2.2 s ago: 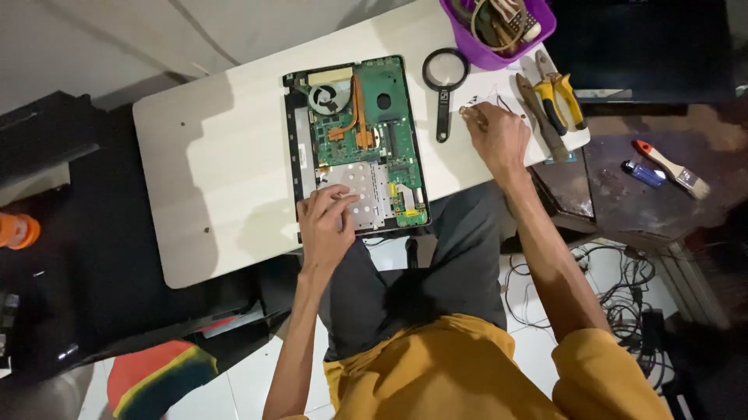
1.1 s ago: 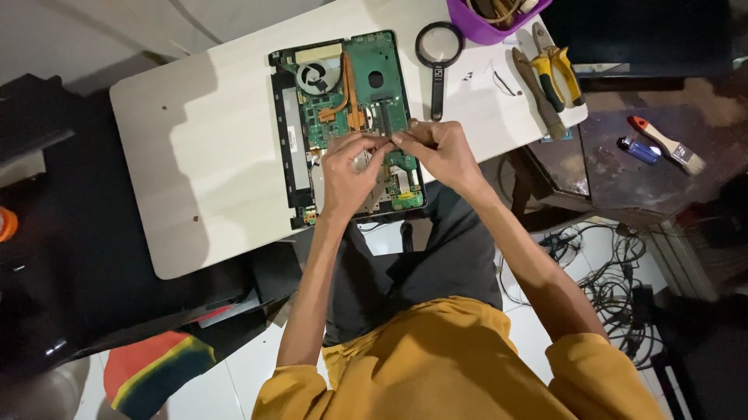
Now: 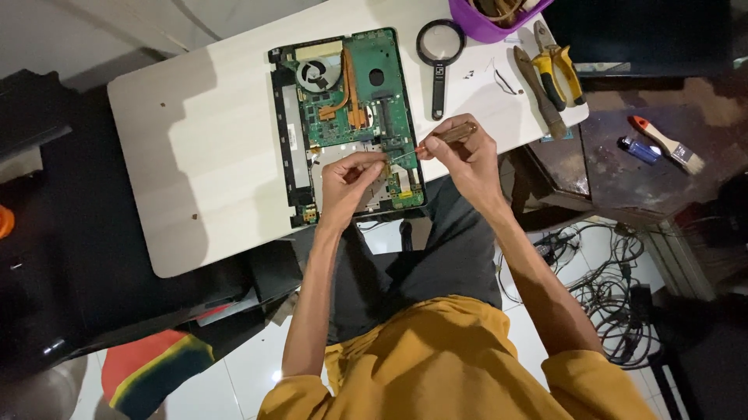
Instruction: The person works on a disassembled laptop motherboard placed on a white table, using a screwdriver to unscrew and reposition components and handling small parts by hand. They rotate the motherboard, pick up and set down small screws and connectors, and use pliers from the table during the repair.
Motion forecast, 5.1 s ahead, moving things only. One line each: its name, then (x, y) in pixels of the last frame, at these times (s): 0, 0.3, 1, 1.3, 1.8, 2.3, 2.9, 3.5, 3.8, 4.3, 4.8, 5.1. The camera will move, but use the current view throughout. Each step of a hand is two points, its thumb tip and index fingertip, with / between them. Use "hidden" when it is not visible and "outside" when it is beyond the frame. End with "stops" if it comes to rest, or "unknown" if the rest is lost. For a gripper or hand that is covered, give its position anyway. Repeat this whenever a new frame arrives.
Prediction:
small brown-handled screwdriver: (439, 140) (435, 142) (437, 150) (433, 154) (428, 159) (426, 162) (425, 165) (429, 165) (430, 168) hidden hidden hidden
left hand: (381, 164)/(385, 157) (379, 163)/(381, 153) (392, 174)/(395, 165) (408, 181)/(415, 168) (411, 188)/(417, 187) (407, 188)/(415, 190) (411, 188)/(417, 184) (420, 179)/(421, 185) (418, 184)/(417, 181) stops
right hand: (430, 139)/(433, 132) (426, 143)/(430, 133) (424, 155)/(431, 140) (419, 166)/(423, 153) (418, 169)/(426, 163) (419, 175)/(425, 165) (418, 175)/(425, 164) (411, 174)/(415, 145) (420, 165)/(413, 146) stops

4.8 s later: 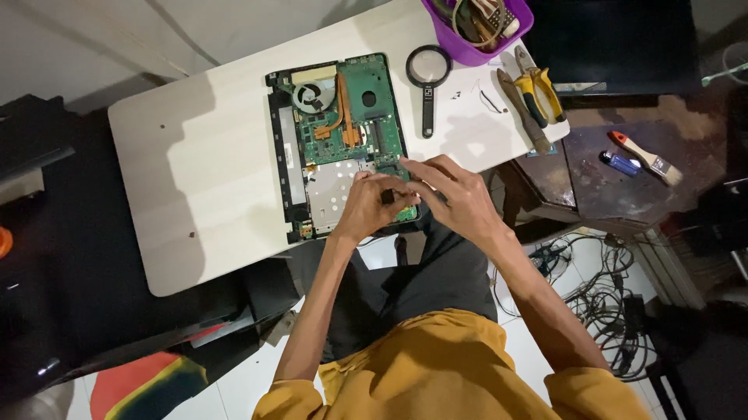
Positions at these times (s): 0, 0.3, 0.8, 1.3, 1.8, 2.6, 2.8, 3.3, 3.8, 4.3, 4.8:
small brown-handled screwdriver: hidden hidden hidden hidden hidden (419, 187) (425, 200) (431, 201) hidden hidden hidden

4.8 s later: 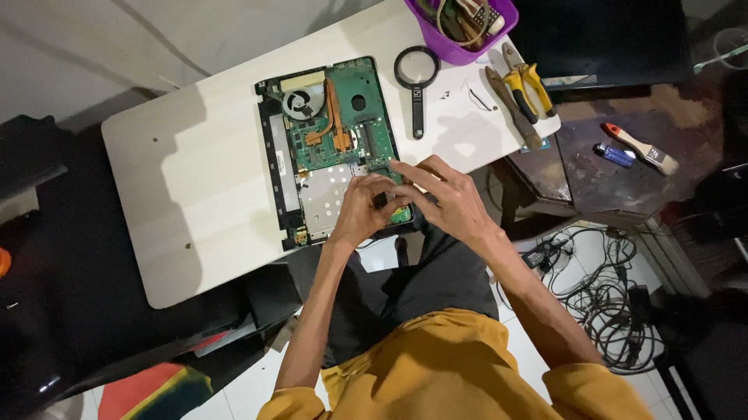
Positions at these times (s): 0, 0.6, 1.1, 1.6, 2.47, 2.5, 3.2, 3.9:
left hand: (407, 200)/(405, 191) (405, 201)/(403, 195) (398, 228)/(387, 208) (393, 221)/(406, 228) (399, 222)/(396, 217) (399, 222)/(396, 217) (399, 222)/(392, 215) (387, 220)/(394, 224)

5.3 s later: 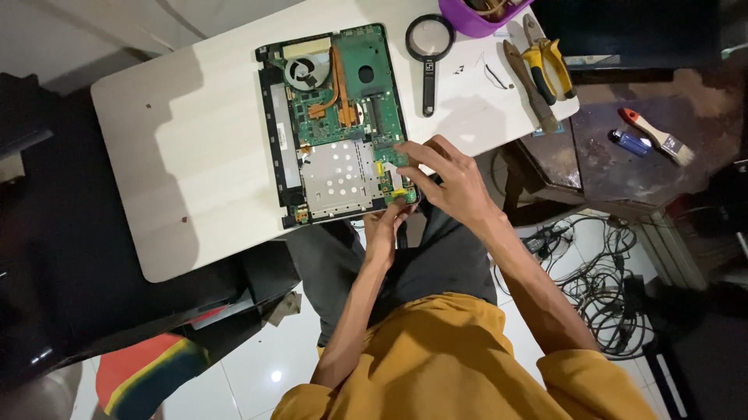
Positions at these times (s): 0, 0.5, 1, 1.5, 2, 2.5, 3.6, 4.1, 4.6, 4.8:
opened laptop with exposed green motherboard: (338, 124) (335, 125) (334, 126) (336, 132) (331, 128) (331, 130) (305, 128) (320, 131) (340, 127) (341, 127)
small brown-handled screwdriver: hidden hidden hidden (438, 163) (431, 184) (432, 194) (419, 197) (434, 200) (442, 198) (444, 195)
left hand: (407, 200)/(404, 197) (405, 204)/(404, 195) (399, 208)/(391, 210) (394, 209)/(391, 210) (385, 204)/(385, 198) (368, 202)/(381, 206) (323, 186)/(342, 194) (349, 196)/(361, 209) (383, 204)/(400, 212) (387, 202)/(404, 210)
right hand: (402, 167)/(399, 147) (410, 174)/(400, 143) (407, 175)/(401, 146) (425, 166)/(436, 122) (422, 187)/(422, 195) (412, 191)/(404, 193) (394, 198)/(380, 181) (406, 193)/(396, 194) (424, 197)/(417, 190) (427, 194)/(421, 187)

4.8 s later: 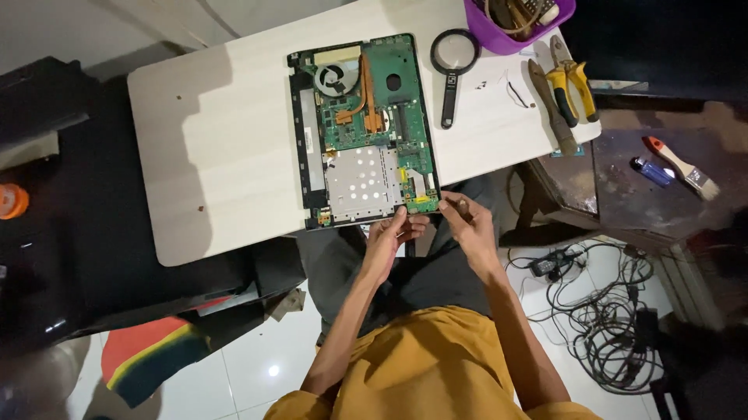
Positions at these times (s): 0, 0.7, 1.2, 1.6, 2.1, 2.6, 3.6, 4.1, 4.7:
opened laptop with exposed green motherboard: (365, 131) (365, 121) (371, 128) (370, 138) (354, 156) (337, 161) (321, 168) stops
small brown-handled screwdriver: (460, 207) (454, 206) (456, 209) (479, 193) (475, 144) (457, 106) (437, 98) (449, 155) (454, 208)
left hand: (403, 208)/(419, 218) (341, 154)/(348, 168) (363, 52)/(340, 35) (333, 62)/(312, 61) (272, 112)/(259, 121) (243, 153)/(237, 152) (231, 198)/(226, 192) (232, 195)/(225, 191) (236, 193)/(228, 191)
right hand: (444, 204)/(438, 196) (432, 199)/(430, 197) (438, 199)/(439, 217) (459, 182)/(465, 204) (462, 137)/(465, 163) (441, 101)/(442, 121) (415, 93)/(412, 97) (434, 150)/(430, 131) (437, 200)/(438, 192)

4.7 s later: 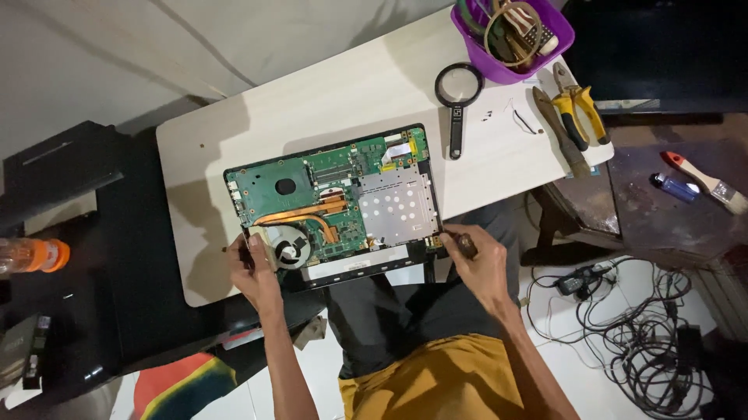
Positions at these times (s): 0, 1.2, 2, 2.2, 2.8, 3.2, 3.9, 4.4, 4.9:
opened laptop with exposed green motherboard: (337, 207) (348, 212) (355, 213) stops
small brown-handled screwdriver: (464, 244) (471, 243) (472, 240) (474, 238) (500, 138) (498, 131) (483, 128) stops
left hand: (253, 237)/(246, 233) (261, 233)/(253, 233) (270, 235)/(262, 234) (273, 237)/(261, 233) (316, 205)/(300, 193) (351, 213)/(354, 204) (469, 294)/(470, 288) (334, 233)/(314, 221) (287, 244)/(252, 239)
right hand: (446, 237)/(447, 228) (454, 238)/(452, 231) (456, 234)/(457, 228) (454, 233)/(457, 227) (490, 139)/(489, 127) (491, 128)/(490, 122) (478, 124)/(481, 119) stops

